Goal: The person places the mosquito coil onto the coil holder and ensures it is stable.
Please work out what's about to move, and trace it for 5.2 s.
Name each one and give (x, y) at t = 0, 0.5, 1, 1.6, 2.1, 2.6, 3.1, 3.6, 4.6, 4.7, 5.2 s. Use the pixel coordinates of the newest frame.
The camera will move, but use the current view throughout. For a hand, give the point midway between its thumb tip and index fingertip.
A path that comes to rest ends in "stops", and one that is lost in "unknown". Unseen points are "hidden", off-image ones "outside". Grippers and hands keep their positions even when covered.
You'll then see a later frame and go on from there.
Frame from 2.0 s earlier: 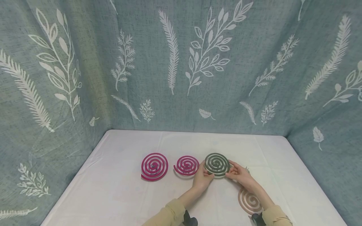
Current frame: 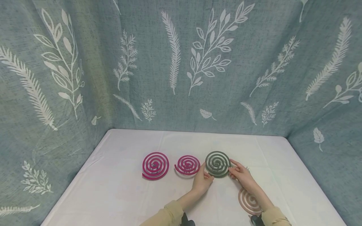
beige mosquito coil: (251, 202) (251, 202) (251, 202) (251, 202) (251, 202) (254, 199) (249, 195) (248, 195) (247, 185) (248, 180) (250, 165)
left hand: (201, 168) (202, 169) (213, 171) (226, 192) (227, 204) (230, 201) (227, 192) (228, 191) (227, 180) (227, 177) (228, 164)
right hand: (221, 161) (223, 161) (225, 161) (245, 180) (257, 191) (253, 193) (249, 194) (248, 194) (249, 184) (250, 180) (254, 165)

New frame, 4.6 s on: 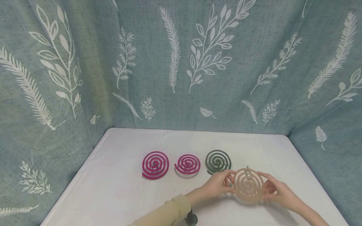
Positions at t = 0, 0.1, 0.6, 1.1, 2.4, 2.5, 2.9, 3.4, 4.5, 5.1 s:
beige mosquito coil: (248, 185) (249, 180) (251, 164) (252, 160) (250, 166) (249, 166) (249, 167) stops
left hand: (228, 180) (228, 176) (229, 163) (232, 160) (232, 167) (232, 167) stops
right hand: (249, 183) (251, 179) (255, 164) (255, 161) (252, 166) stops

